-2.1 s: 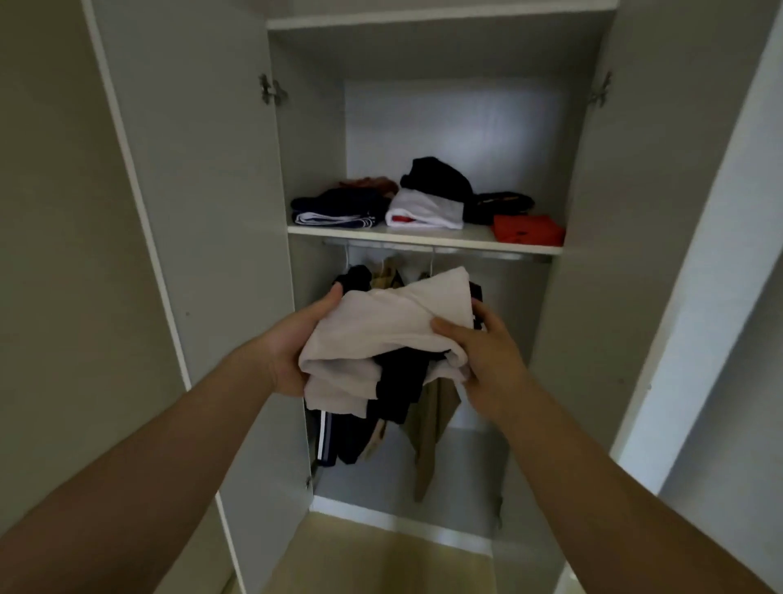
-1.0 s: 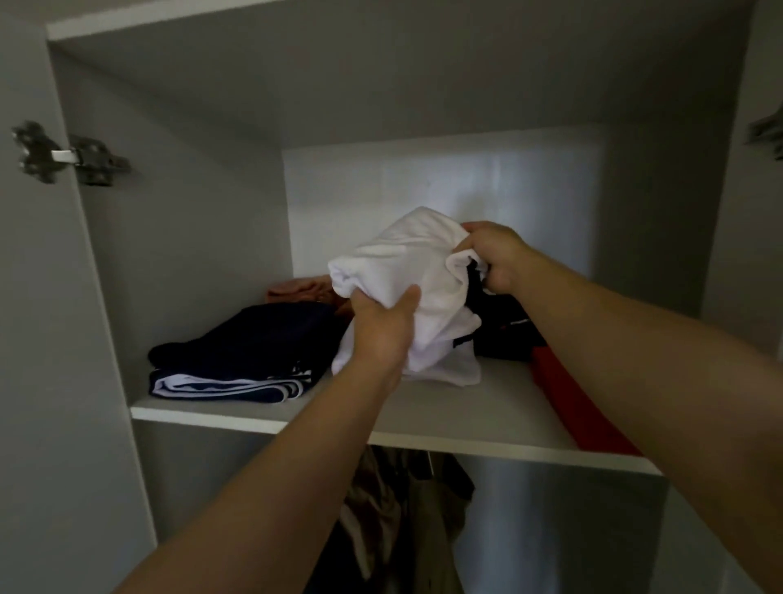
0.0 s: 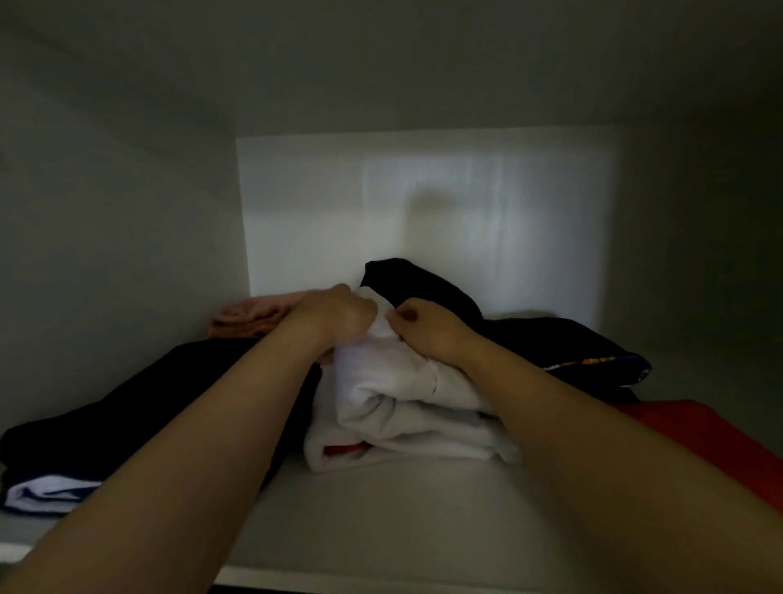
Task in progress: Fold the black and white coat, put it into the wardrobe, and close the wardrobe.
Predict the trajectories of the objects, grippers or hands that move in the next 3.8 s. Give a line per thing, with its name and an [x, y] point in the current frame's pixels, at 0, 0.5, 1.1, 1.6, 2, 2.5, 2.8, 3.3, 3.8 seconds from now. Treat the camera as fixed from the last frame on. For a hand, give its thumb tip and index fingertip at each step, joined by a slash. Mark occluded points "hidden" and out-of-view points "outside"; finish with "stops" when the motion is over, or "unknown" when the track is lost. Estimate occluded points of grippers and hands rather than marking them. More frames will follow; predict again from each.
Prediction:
black and white coat: [398, 367] [380, 377] [397, 407] [412, 403] [441, 364] [472, 270] [440, 384] [419, 411] [417, 428]
left hand: [362, 314]/[352, 299] [358, 334]/[335, 315] [373, 359]/[338, 330] [385, 371]/[369, 370] [386, 275]/[382, 302] [451, 334]/[445, 222] [344, 412]/[408, 366] [425, 387]/[412, 402] [396, 383]/[381, 366]
right hand: [387, 311]/[392, 328] [393, 335]/[397, 333] [406, 361]/[407, 356] [387, 522]/[384, 390] [435, 340]/[433, 324] [503, 252]/[497, 245] [455, 407]/[456, 389] [440, 359]/[485, 384] [447, 360]/[445, 372]

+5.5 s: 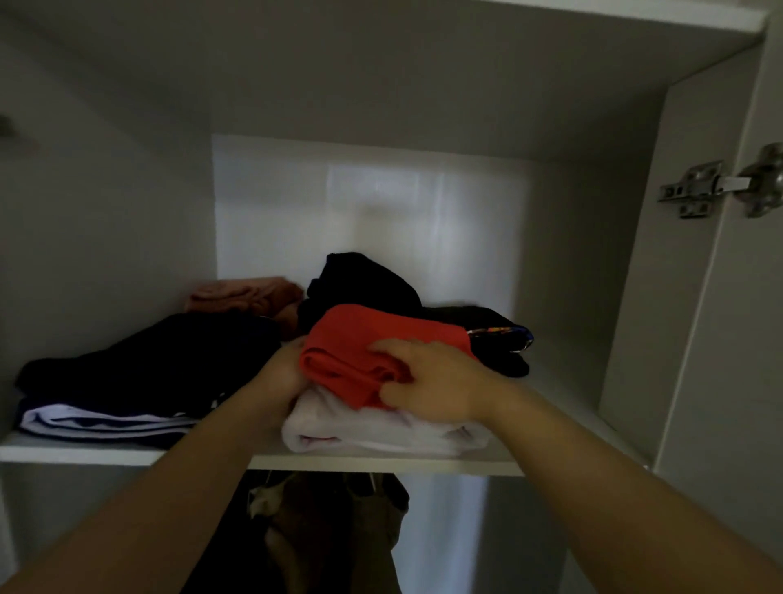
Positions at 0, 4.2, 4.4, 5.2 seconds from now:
folded red garment: [382, 349] hidden [472, 373] [472, 373]
folded black garment with colorful print: [489, 337] [489, 337] [489, 337] [405, 302]
left hand: [327, 361]/[333, 356] [306, 260]/[294, 265] unknown
right hand: [371, 391]/[364, 349] [351, 248]/[360, 266] [434, 272]/[445, 273] [415, 303]/[410, 294]

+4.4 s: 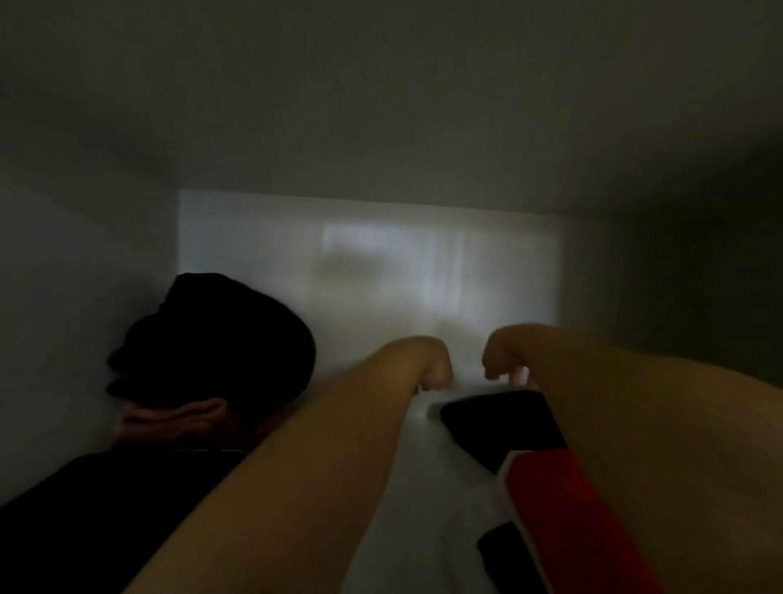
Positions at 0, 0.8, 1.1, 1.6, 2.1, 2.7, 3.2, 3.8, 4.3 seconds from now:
black and white coat: [508, 551] [508, 551] [508, 551] [508, 551] outside [541, 591] [559, 563] stops
folded red garment: [575, 521] [575, 521] [575, 521] [575, 521] [724, 576] [575, 507] [601, 539] stops
folded black garment with colorful print: [502, 426] [455, 428] [438, 421] [401, 444] stops
right hand: [491, 368]/[501, 367] [477, 424]/[459, 402] [475, 443]/[471, 423] [487, 388]/[489, 387] [686, 521]/[688, 510] [565, 549]/[570, 494] outside outside outside

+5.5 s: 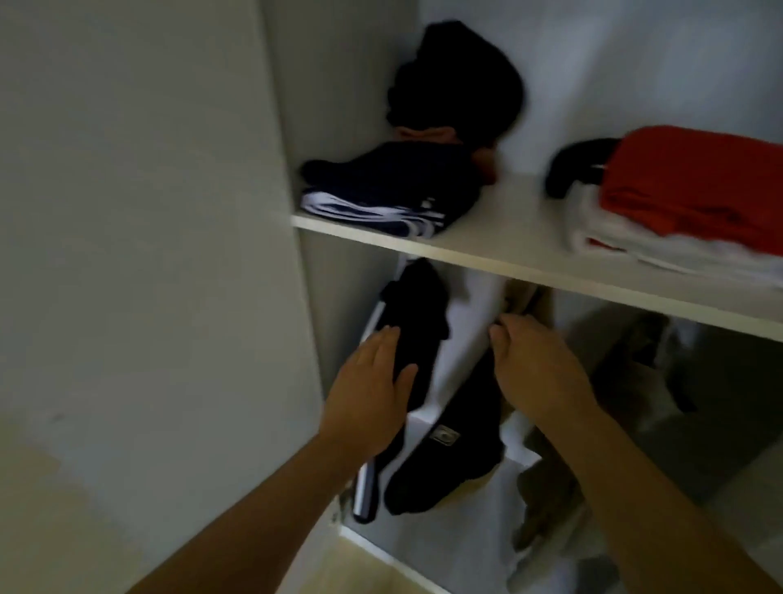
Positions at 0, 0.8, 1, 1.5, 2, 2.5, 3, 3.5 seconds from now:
tan and black jacket on hanger: [471, 423] [328, 553] [328, 553] [328, 553] [328, 553] [328, 553] hidden hidden
white wardrobe door, left-hinged: [153, 269] [67, 276] [43, 298] [252, 264] [300, 240] [300, 240] [307, 228] [337, 203]
left hand: [410, 362]/[391, 325] outside outside [392, 339]/[377, 255] [639, 488]/[692, 377] [626, 456]/[646, 340] [464, 328]/[478, 251] [459, 299]/[505, 230]
right hand: [498, 327]/[499, 334] [178, 304]/[210, 246] [239, 331]/[284, 279] [727, 555]/outside unknown

